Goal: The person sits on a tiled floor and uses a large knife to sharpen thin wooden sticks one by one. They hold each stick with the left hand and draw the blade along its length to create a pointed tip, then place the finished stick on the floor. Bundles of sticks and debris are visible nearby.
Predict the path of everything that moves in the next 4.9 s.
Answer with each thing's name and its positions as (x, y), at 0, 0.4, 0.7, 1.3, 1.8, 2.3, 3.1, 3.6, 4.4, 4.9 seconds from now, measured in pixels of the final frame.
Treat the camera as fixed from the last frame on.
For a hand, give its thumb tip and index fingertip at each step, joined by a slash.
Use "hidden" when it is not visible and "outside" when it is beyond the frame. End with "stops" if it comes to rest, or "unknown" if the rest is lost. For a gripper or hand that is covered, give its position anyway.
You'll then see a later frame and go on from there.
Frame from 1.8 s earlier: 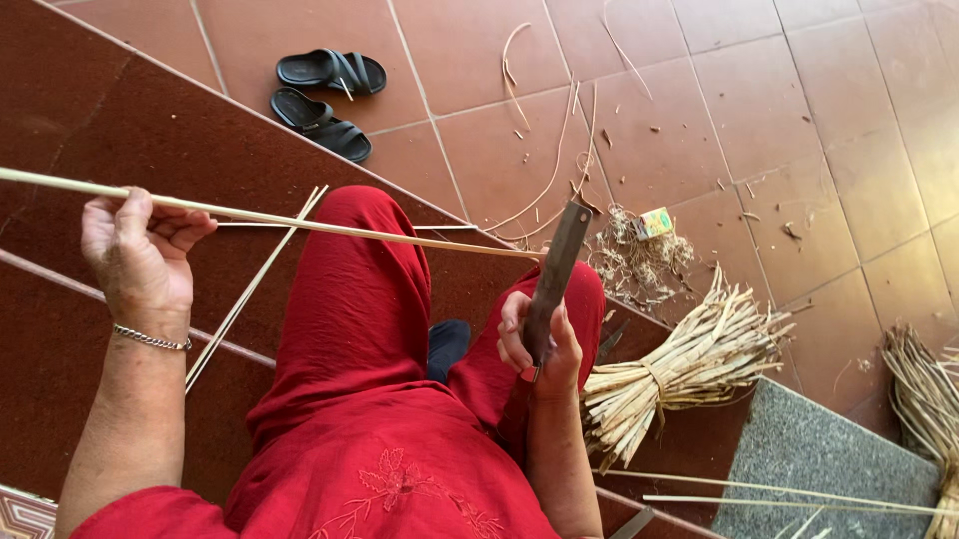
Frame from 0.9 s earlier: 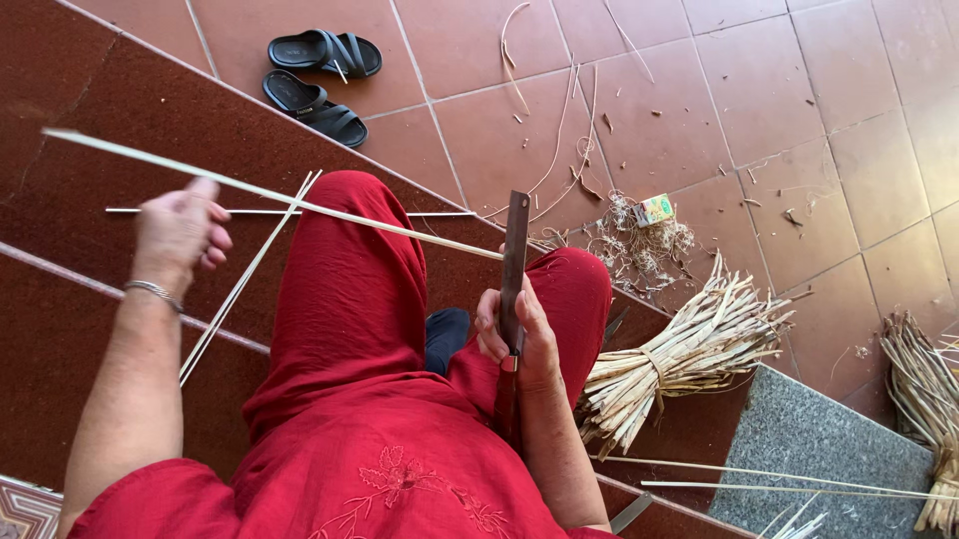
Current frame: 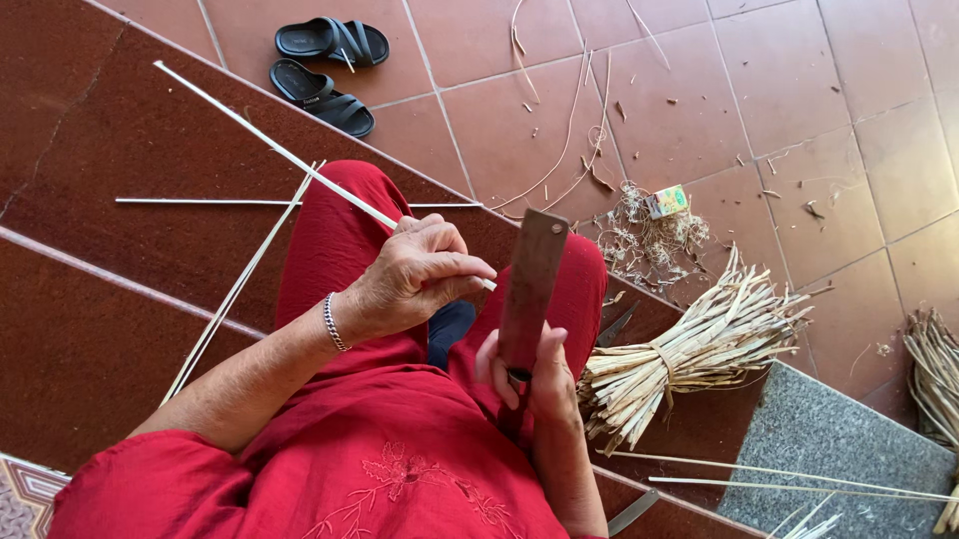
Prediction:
large knife with wooden handle: (523, 332) (511, 354) (513, 358) (511, 366) (509, 358) (519, 371) (508, 374) (501, 362) (525, 365) (526, 357)
long pale wooden stick: (327, 181) (361, 204) (372, 211) (380, 211) (387, 215) (357, 218) (378, 225) (380, 228) (373, 271) (377, 263)
left hand: (484, 296)/(488, 279) (479, 321)/(492, 308) (473, 332)/(490, 320) (475, 344)/(487, 327) (479, 355)/(490, 341) (469, 341)/(482, 328) (469, 361)/(486, 345) (468, 356)/(486, 329) (477, 356)/(488, 345) (469, 346)/(485, 316)
right hand: (569, 334)/(490, 344) (539, 370)/(487, 318) (541, 374)/(486, 320) (534, 381)/(484, 330) (534, 377)/(488, 331) (542, 385)/(487, 318) (533, 390)/(478, 341) (531, 383)/(479, 350) (559, 384)/(470, 383) (551, 383)/(477, 363)

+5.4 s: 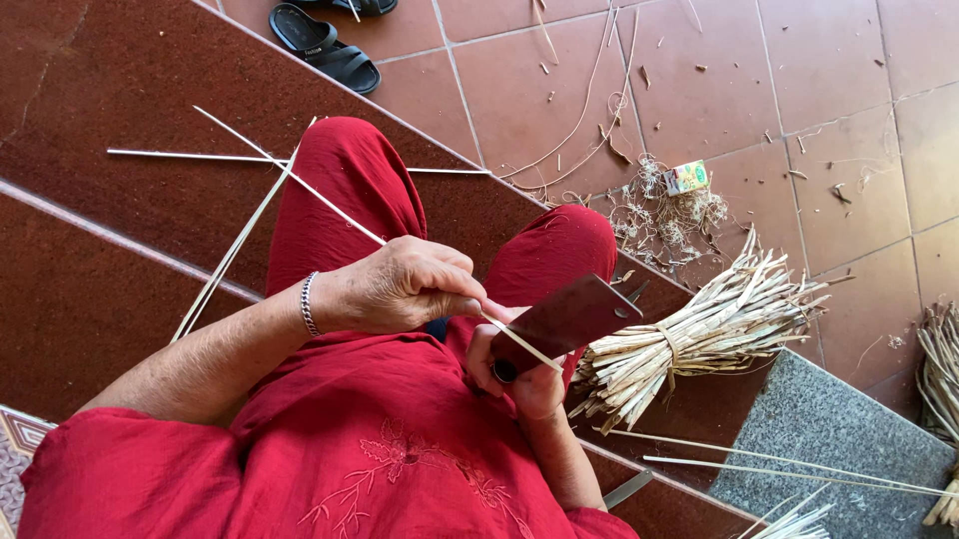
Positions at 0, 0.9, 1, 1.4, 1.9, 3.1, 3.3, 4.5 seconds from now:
large knife with wooden handle: (533, 341) (516, 330) (514, 334) (502, 330) (522, 319) (529, 319) (529, 319) (509, 323)
long pale wooden stick: (378, 240) (379, 233) (379, 231) (384, 238) (360, 220) (388, 246) (401, 257) (411, 255)
left hand: (475, 314)/(487, 307) (468, 310)/(479, 295) (464, 316)/(490, 303) (463, 328)/(472, 316) (454, 294)/(465, 285) (457, 292)/(458, 283) (462, 298)/(464, 288) (445, 295)/(449, 285)
right hand: (561, 368)/(481, 296) (537, 350)/(473, 282) (537, 351)/(470, 285) (500, 324)/(458, 343) (541, 344)/(483, 293) (558, 341)/(479, 326) (559, 342)/(484, 279) (531, 340)/(478, 281)

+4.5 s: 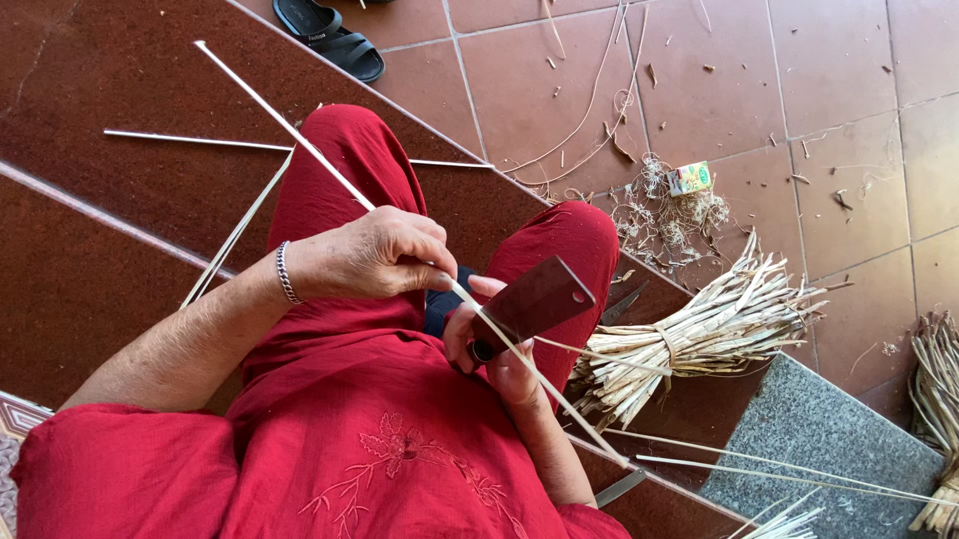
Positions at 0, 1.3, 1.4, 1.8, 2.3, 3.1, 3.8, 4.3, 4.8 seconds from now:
large knife with wooden handle: (509, 319) (498, 304) (502, 301) (514, 305) (528, 284) (477, 179) (495, 190) (516, 161) (628, 122)
long pale wooden stick: (412, 247) (432, 265) (431, 263) (441, 267) (464, 251) (514, 108) (521, 119) (520, 147) (482, 197)
left hand: (446, 289)/(449, 279) (468, 298)/(469, 286) (470, 298)/(471, 286) (462, 284)/(466, 279) (485, 274)/(491, 247) (435, 196)/(457, 222) (469, 211)/(480, 227) (463, 216)/(468, 234) (359, 271)/(371, 288)
right hand: (531, 337)/(479, 276) (513, 339)/(453, 291) (517, 336)/(456, 288) (530, 332)/(465, 265) (543, 322)/(488, 254) (473, 205)/(505, 155) (499, 220)/(511, 176) (528, 180)/(534, 155) (627, 129)/(633, 113)

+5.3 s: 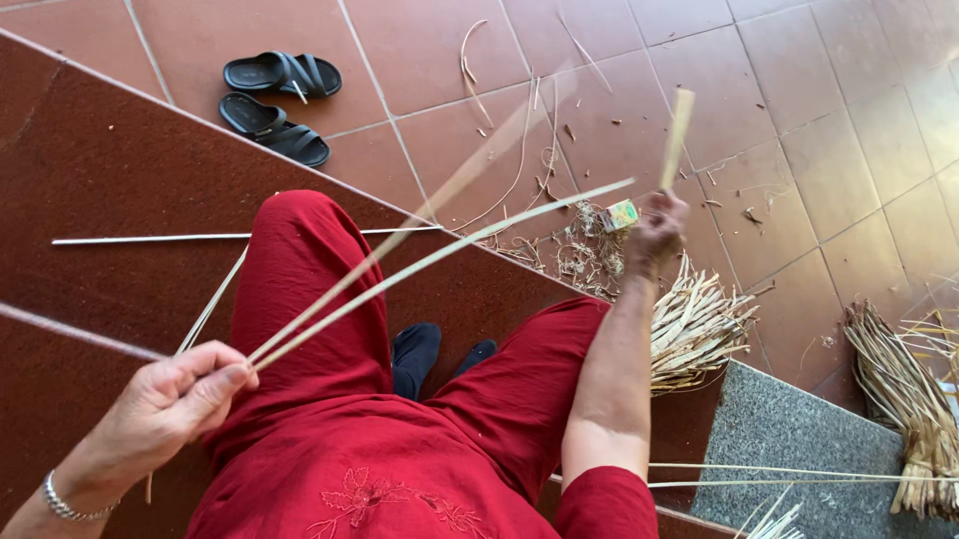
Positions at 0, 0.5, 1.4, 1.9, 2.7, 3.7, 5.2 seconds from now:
large knife with wooden handle: (664, 192) (587, 279) (422, 339) (451, 318) (415, 337) (462, 305) (451, 301)
long pale wooden stick: (375, 258) (387, 317) (481, 236) (474, 252) (507, 235) (437, 269) (297, 305)
thin pale wooden strip: (412, 269) (375, 326) (386, 329) stops
left hand: (241, 374)/(255, 385) (367, 327)/(367, 335) (375, 308)/(393, 300) (315, 316)/(327, 318) (370, 306)/(383, 294) (298, 329)/(308, 320) (317, 307)/(329, 298)
right hand: (663, 178)/(661, 184) (638, 243)/(620, 229) (418, 310)/(407, 285) (454, 284)/(449, 264) (413, 309)/(405, 286) (467, 275)/(463, 260) (458, 275)/(454, 258)

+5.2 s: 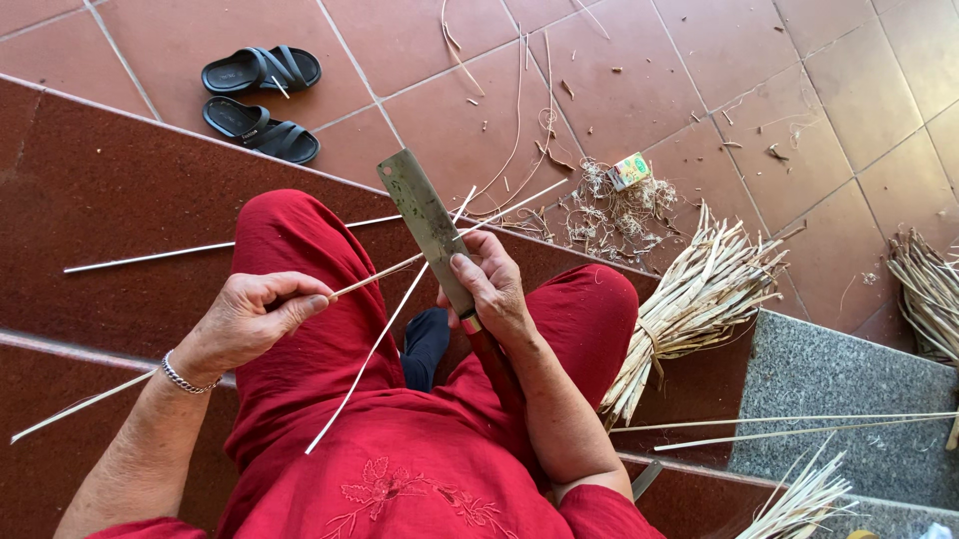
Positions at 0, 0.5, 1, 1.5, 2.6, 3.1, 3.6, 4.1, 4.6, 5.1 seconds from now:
large knife with wooden handle: (454, 284) (511, 255) (481, 270) (436, 303) (602, 264) (474, 295) (455, 303) (557, 304) (526, 331) (541, 342)
long pale wooden stick: (300, 307) (240, 328) (257, 325) (295, 326) (210, 329) (219, 302) (207, 308) (197, 331) (211, 317) (242, 288)
left hand: (321, 306)/(332, 295) (279, 321)/(290, 312) (375, 262)/(378, 256) (390, 263)/(402, 262) (332, 273)/(343, 271) (338, 270)/(342, 259) (401, 249)/(402, 240) (377, 260)/(379, 255) (423, 271)/(427, 262) (439, 283)/(436, 284)
right hand: (457, 257)/(453, 241) (516, 227)/(504, 216) (481, 243)/(476, 203) (436, 283)/(433, 227) (631, 229)/(633, 180) (474, 265)/(486, 214) (455, 279)/(460, 228) (574, 242)/(563, 201) (529, 344)/(511, 265) (550, 363)/(511, 280)

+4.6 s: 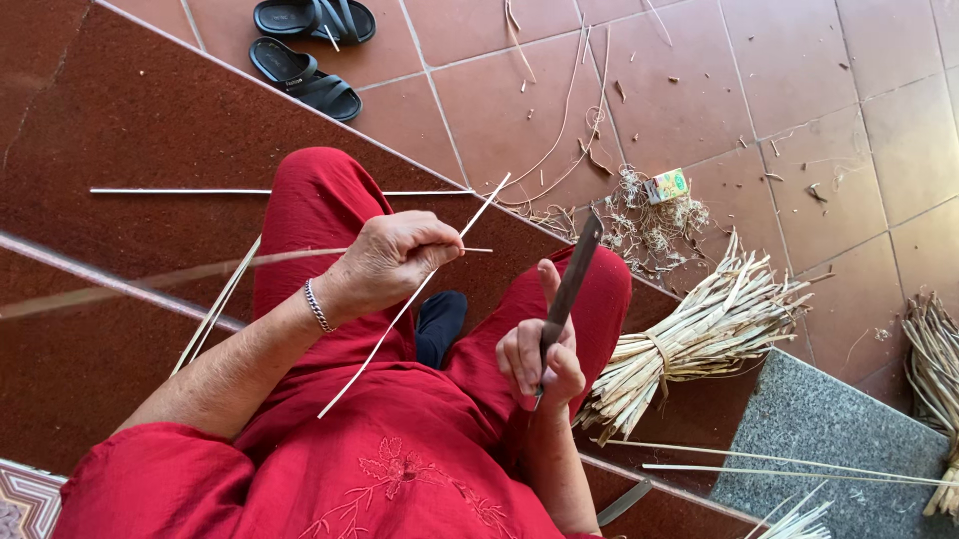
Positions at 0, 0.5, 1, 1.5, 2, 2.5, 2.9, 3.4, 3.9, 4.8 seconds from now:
large knife with wooden handle: (551, 332) (566, 347) (504, 341) (498, 331) (506, 328) (506, 333) (508, 334) (508, 334) (507, 332) (507, 323)
long pale wooden stick: (240, 265) (274, 240) (290, 259) (299, 266) (296, 267) (300, 266) (301, 267) (313, 265) (314, 262) (309, 273)
left hand: (457, 254)/(462, 246) (470, 269)/(467, 269) (458, 272)/(456, 270) (456, 288)/(454, 288) (464, 292)/(464, 293) (473, 297)/(467, 299) (474, 301)/(468, 303) (476, 301)/(470, 301) (479, 302)/(471, 301) (465, 293)/(461, 293)
right hand: (555, 346)/(546, 263) (572, 369)/(545, 278) (537, 306)/(483, 292) (534, 308)/(464, 335) (540, 326)/(487, 282) (541, 333)/(481, 295) (543, 329)/(483, 296) (538, 328)/(483, 296) (539, 329)/(484, 296) (540, 312)/(481, 286)

